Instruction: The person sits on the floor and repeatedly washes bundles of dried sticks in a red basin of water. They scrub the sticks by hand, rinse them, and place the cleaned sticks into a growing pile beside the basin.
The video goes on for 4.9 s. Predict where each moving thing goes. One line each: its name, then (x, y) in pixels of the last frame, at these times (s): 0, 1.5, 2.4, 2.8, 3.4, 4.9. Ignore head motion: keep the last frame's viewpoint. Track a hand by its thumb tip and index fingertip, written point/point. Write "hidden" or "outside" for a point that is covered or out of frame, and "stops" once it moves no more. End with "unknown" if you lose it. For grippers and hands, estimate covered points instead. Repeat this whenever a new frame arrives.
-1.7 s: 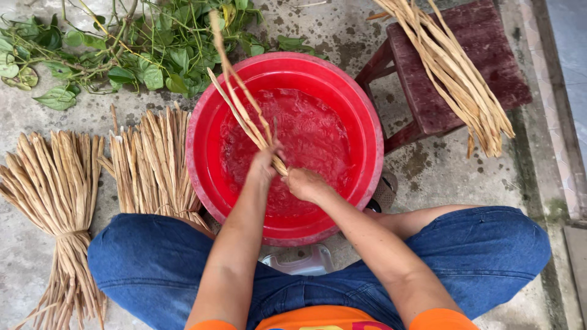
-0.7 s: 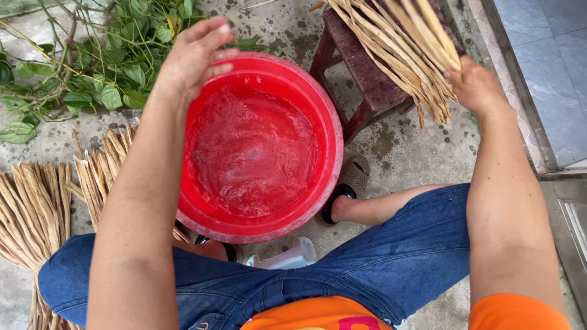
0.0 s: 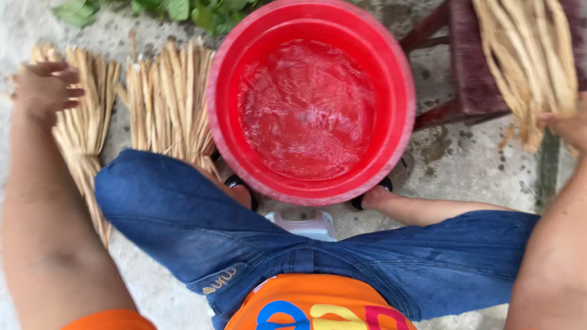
small bunch of dried sticks: hidden (88, 91) (287, 86) (283, 90) (296, 92) (311, 124)
left hand: (86, 56)/(77, 50) (109, 99)/(86, 88) (272, 110)/(254, 103) (300, 115)/(294, 120) (304, 125)/(295, 128) (310, 168)/(308, 159)
right hand: (532, 115)/(556, 102) (416, 79)/(417, 47) (343, 98)/(363, 90) (279, 140)/(284, 128) (298, 141)/(299, 140) (297, 128)/(295, 128)

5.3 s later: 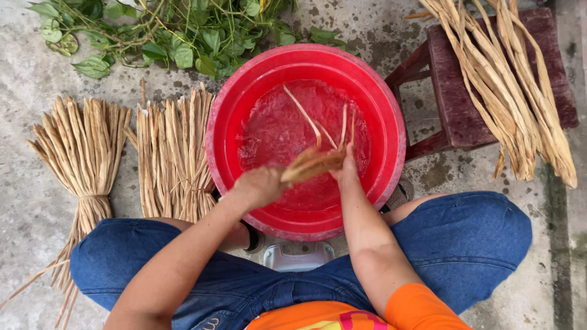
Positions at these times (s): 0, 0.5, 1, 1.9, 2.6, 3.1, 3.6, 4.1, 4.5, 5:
small bunch of dried sticks: (316, 160) (326, 166) (308, 158) (342, 121) (318, 96) (334, 103) (325, 117) (331, 124) (329, 124) (299, 89)
left hand: (291, 186)/(278, 178) (311, 210)/(299, 202) (290, 190)/(279, 186) (301, 177)/(295, 134) (334, 74)/(338, 57) (324, 77)/(343, 62) (313, 86)/(328, 72) (337, 102)/(348, 126) (341, 109)/(345, 132) (313, 74)/(317, 55)
right hand: (353, 132)/(337, 137) (319, 140)/(321, 142) (299, 140)/(293, 148) (368, 74)/(360, 73) (345, 77)/(348, 44) (337, 69)/(346, 37) (318, 89)/(326, 53) (342, 59)/(326, 67) (350, 53)/(324, 67) (318, 92)/(319, 60)

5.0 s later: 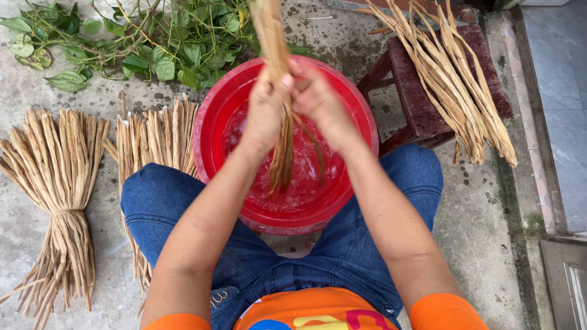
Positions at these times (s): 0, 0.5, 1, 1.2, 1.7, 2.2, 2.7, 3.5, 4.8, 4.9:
small bunch of dried sticks: (281, 92) (285, 102) (286, 104) (293, 112) (258, 94) (277, 90) (279, 89) (285, 85) (243, 74) (250, 67)
left hand: (293, 78)/(296, 62) (267, 85)/(293, 91) (270, 92)/(297, 97) (282, 92)/(301, 87) (216, 54)/(249, 57) (260, 93)/(286, 89) (268, 92)/(293, 92) (262, 85)/(278, 80) (266, 71)/(263, 62) (286, 90)/(276, 73)
right hand: (298, 93)/(297, 67) (281, 106)/(282, 82) (285, 104)/(281, 85) (290, 92)/(290, 68) (260, 126)/(257, 125) (279, 106)/(275, 88) (284, 100)/(281, 80) (279, 98)/(282, 92) (306, 102)/(284, 101) (307, 104)/(286, 102)

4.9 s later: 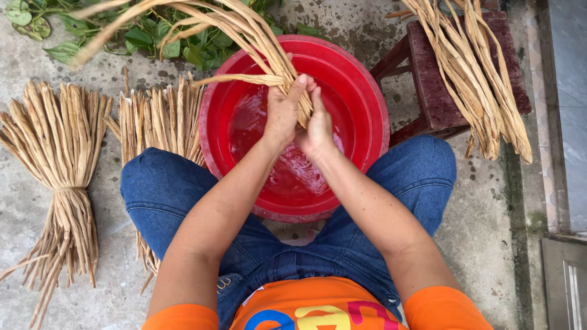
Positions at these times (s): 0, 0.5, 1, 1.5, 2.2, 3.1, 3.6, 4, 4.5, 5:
small bunch of dried sticks: (261, 46) (316, 74) (333, 45) (350, 73) (351, 82) (326, 96) (320, 107) (322, 119) (298, 103) (317, 104)
left hand: (299, 73)/(289, 54) (325, 117)/(324, 138) (317, 120)/(322, 131) (344, 172)/(336, 181) (324, 186)/(320, 168) (322, 108)/(326, 103) (324, 117)/(332, 109) (327, 112)/(325, 130) (311, 97)/(315, 95) (320, 110)/(327, 107)
right hand: (319, 88)/(297, 86) (307, 82)/(303, 81) (349, 28)/(327, 31) (372, 12)/(337, 23) (365, 24)/(353, 23) (357, 24)/(333, 28) (441, 9)/outside (330, 49)/(320, 43) (325, 48)/(318, 37) (329, 47)/(317, 49)

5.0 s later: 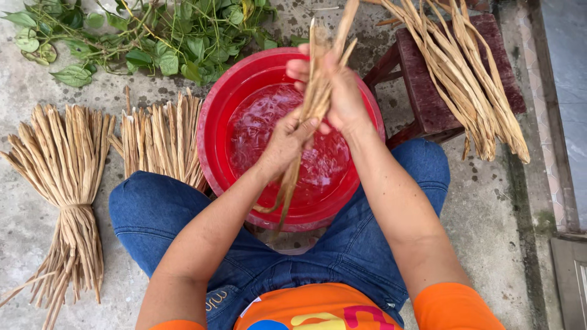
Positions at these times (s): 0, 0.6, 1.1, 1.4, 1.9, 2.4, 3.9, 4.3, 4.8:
small bunch of dried sticks: (310, 115) (312, 101) (328, 89) (325, 85) (258, 74) (256, 75) (290, 87) (292, 96) (280, 94)
left hand: (313, 120)/(320, 116) (318, 126)/(319, 120) (322, 133)/(323, 115) (323, 141)/(317, 114) (269, 89)/(282, 82) (250, 85)/(271, 78) (268, 90)/(296, 85) (284, 91)/(301, 90) (273, 91)/(289, 85)
right hand: (318, 59)/(306, 62) (312, 70)/(313, 53) (328, 53)/(327, 49) (329, 45)/(317, 63) (276, 100)/(280, 76) (275, 110)/(275, 87) (292, 83)/(284, 89) (296, 83)/(297, 63) (284, 91)/(286, 65)

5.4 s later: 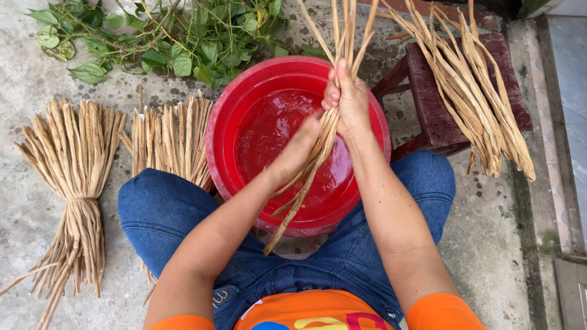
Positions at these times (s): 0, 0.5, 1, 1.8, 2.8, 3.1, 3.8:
small bunch of dried sticks: (332, 119) (315, 125) (307, 124) (314, 117) (312, 139) (319, 137) (314, 102)
left hand: (317, 125)/(324, 116) (304, 108)/(317, 102) (299, 105)/(316, 110) (318, 126)/(324, 121) (326, 136)/(325, 146) (329, 137)/(326, 138) (316, 116)/(319, 131)
right hand: (338, 63)/(326, 81) (320, 82)/(320, 61) (303, 92)/(297, 75) (372, 62)/(361, 49) (325, 77)/(317, 73) (399, 48)/(362, 54) (314, 85)/(311, 74)

